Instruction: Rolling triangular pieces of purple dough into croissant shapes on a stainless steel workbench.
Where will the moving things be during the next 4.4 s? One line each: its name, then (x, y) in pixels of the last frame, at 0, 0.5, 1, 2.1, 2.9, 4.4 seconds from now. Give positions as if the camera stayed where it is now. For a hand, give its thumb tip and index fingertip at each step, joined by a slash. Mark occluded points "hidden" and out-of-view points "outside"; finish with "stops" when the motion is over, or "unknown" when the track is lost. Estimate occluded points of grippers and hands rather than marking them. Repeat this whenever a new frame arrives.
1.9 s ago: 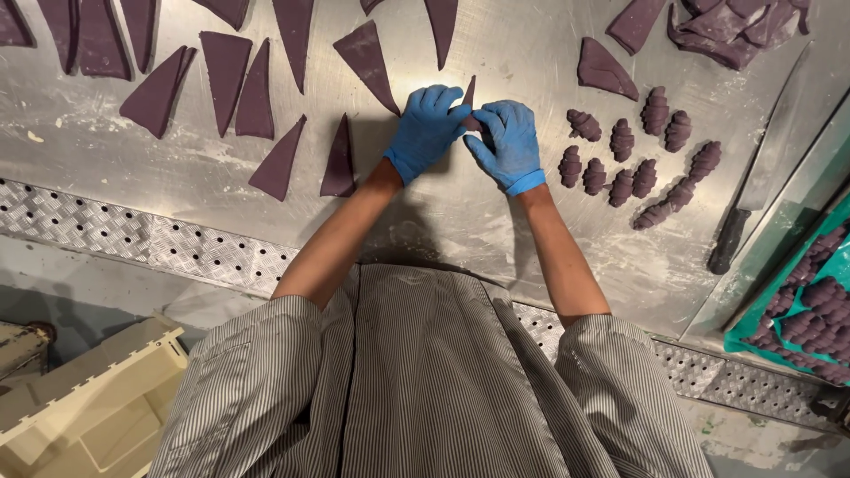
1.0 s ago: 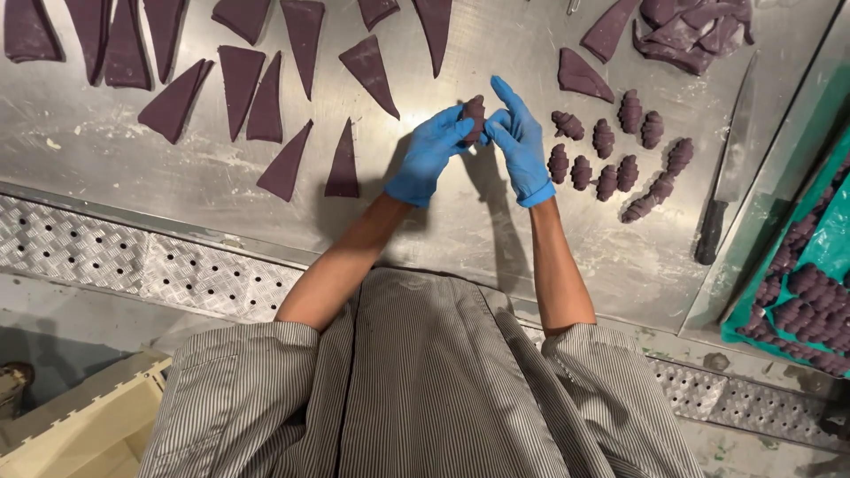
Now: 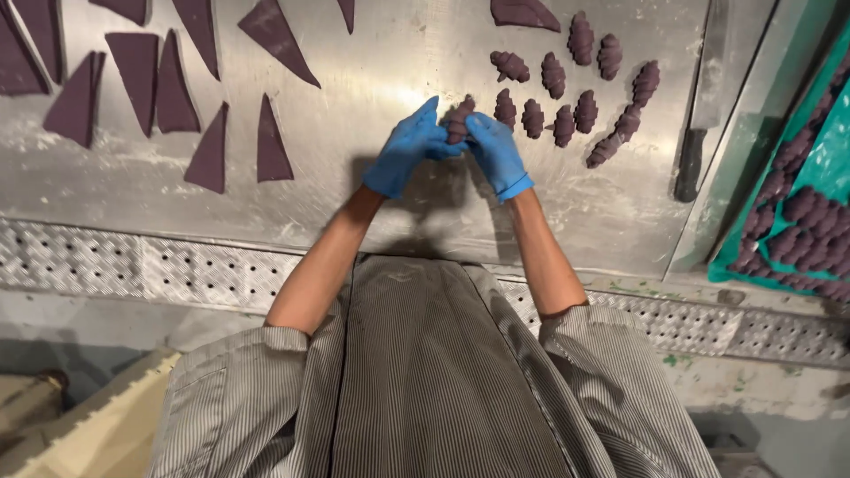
purple dough piece: (460, 119) (510, 42) (624, 99) stops
purple dough piece: outside outside outside outside hidden (410, 175)
left hand: (435, 124)/(438, 101) (371, 280)/(392, 268) (274, 301)/(271, 287) (488, 25)/(485, 5) (484, 106)/(483, 113) (348, 163)/(350, 160)
right hand: (472, 119)/(455, 122) (516, 53)/(534, 38) (516, 3)/outside outside (496, 112)/(498, 91) (684, 90)/(729, 70)

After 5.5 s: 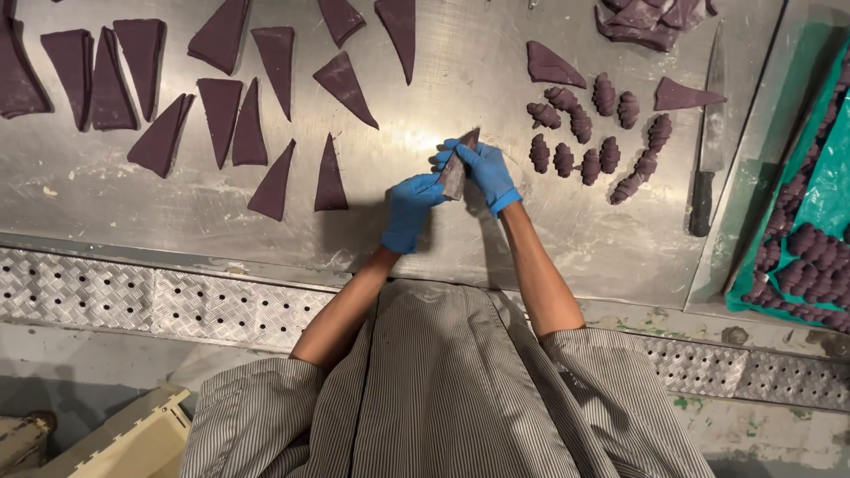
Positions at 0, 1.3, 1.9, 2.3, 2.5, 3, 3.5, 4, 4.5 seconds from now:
purple dough piece: (457, 169) (445, 129) (464, 155) (461, 144) (462, 139) (463, 140) (464, 147) stops
left hand: (446, 195)/(438, 189) (459, 230)/(454, 181) (438, 206)/(448, 186) (433, 172)/(436, 170) (433, 173)/(440, 170) (451, 162)/(448, 151) (440, 178)/(447, 169) (452, 183)/(446, 172) (453, 183)/(448, 171)
right hand: (460, 145)/(444, 143) (451, 54)/(438, 64) (475, 196)/(477, 174) (474, 184)/(473, 171) (475, 180)/(474, 170) (469, 168)/(475, 160) (473, 193)/(474, 179) (463, 188)/(470, 173) (459, 186)/(475, 177)

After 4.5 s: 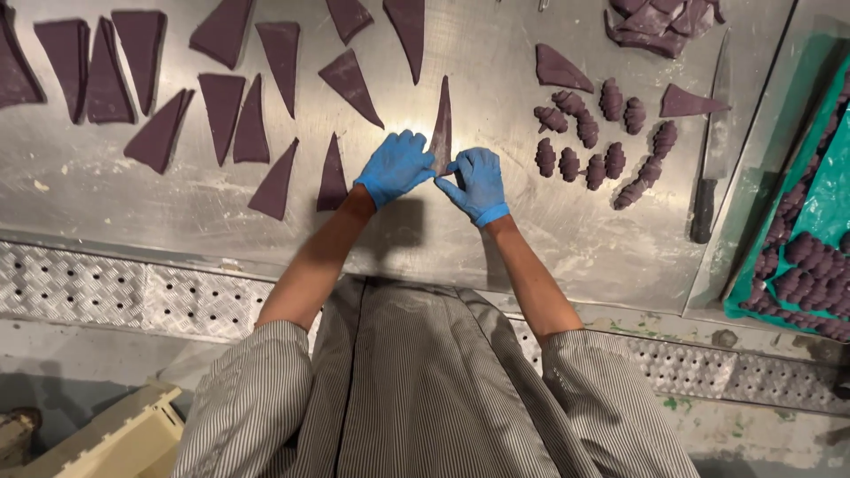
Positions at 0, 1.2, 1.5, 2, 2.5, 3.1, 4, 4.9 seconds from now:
left hand: (432, 174)/(427, 162) (436, 165)/(432, 163) (437, 162)/(434, 158) (440, 162)/(436, 159) (446, 168)/(448, 148) (448, 142)/(450, 119) (441, 137)/(454, 117) (437, 142)/(454, 120)
right hand: (438, 178)/(454, 170) (448, 172)/(454, 165) (444, 174)/(451, 162) (445, 171)/(452, 158) (445, 164)/(451, 150) (463, 141)/(481, 103) (461, 137)/(473, 91) (465, 146)/(476, 108)

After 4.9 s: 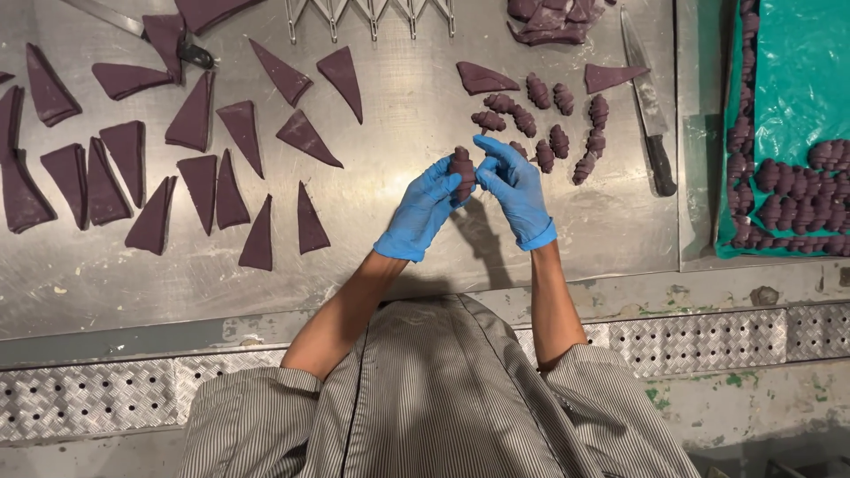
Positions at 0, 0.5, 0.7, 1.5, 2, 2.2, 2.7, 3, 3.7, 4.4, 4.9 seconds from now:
purple dough piece: (462, 174) (484, 182) (496, 187) (597, 55) (582, 75) stops
purple dough piece: (608, 78) (608, 78) (608, 78) (608, 78) outside outside (461, 163) (470, 162) (437, 128) (396, 101) (388, 78)
left hand: (452, 180)/(461, 156) (469, 178)/(486, 166) (485, 179)/(500, 178) (447, 158)/(450, 149) (445, 159)/(450, 151) (466, 132)/(487, 145) (421, 171)/(436, 173) (444, 181)/(457, 181) (405, 163)/(422, 167) (422, 203)/(408, 165) (429, 186)/(407, 149)
right hand: (477, 175)/(477, 141) (493, 184)/(485, 167) (504, 188)/(491, 184) (592, 52)/(597, 40) (612, 54)/(612, 50) (610, 32)/(613, 31) (445, 180)/(455, 149) (474, 180)/(441, 186) (416, 118)/(407, 123) (391, 105)/(384, 111) (393, 88)/(385, 94)

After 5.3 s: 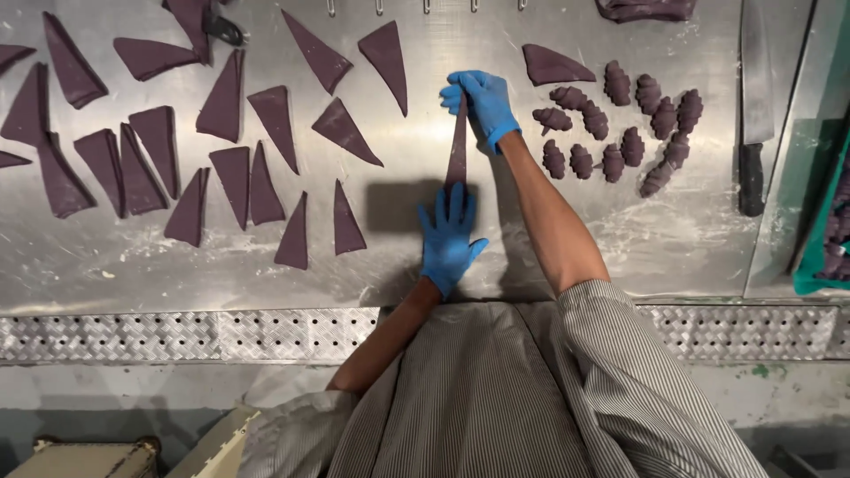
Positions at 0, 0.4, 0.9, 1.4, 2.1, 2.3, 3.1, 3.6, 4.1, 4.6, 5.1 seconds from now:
purple dough piece: (458, 154) (481, 169) (482, 171) (490, 178) (486, 173) (487, 170) (485, 174) (485, 177) (482, 174) (482, 165) (495, 164)
left hand: (487, 240)/(471, 194) (470, 220)/(467, 195) (452, 206)/(465, 196) (482, 205)/(489, 177) (484, 210)/(474, 203) (483, 209)/(477, 200) (484, 209)/(480, 189) (487, 199)/(490, 188) (480, 186)/(484, 169) (486, 167)/(484, 134) (488, 165)/(503, 155)
right hand: (464, 79)/(452, 82) (496, 219)/(503, 203) (497, 208)/(498, 198) (496, 206)/(501, 193) (489, 214)/(497, 202) (491, 208)/(498, 199) (488, 206)/(492, 196) (485, 202)/(489, 183) (485, 186)/(487, 173) (501, 167)/(512, 142) (504, 170)/(503, 129)

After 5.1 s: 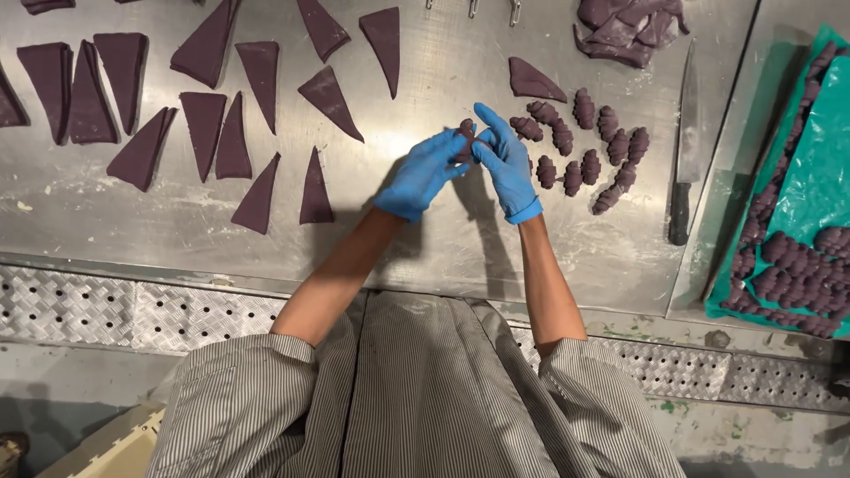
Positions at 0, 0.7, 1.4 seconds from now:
purple dough piece: (464, 141) (477, 146) (504, 174)
left hand: (458, 138)/(473, 135) (470, 150)/(485, 138) (482, 174)/(491, 196)
right hand: (472, 146)/(479, 107) (489, 151)/(497, 115) (518, 171)/(507, 174)

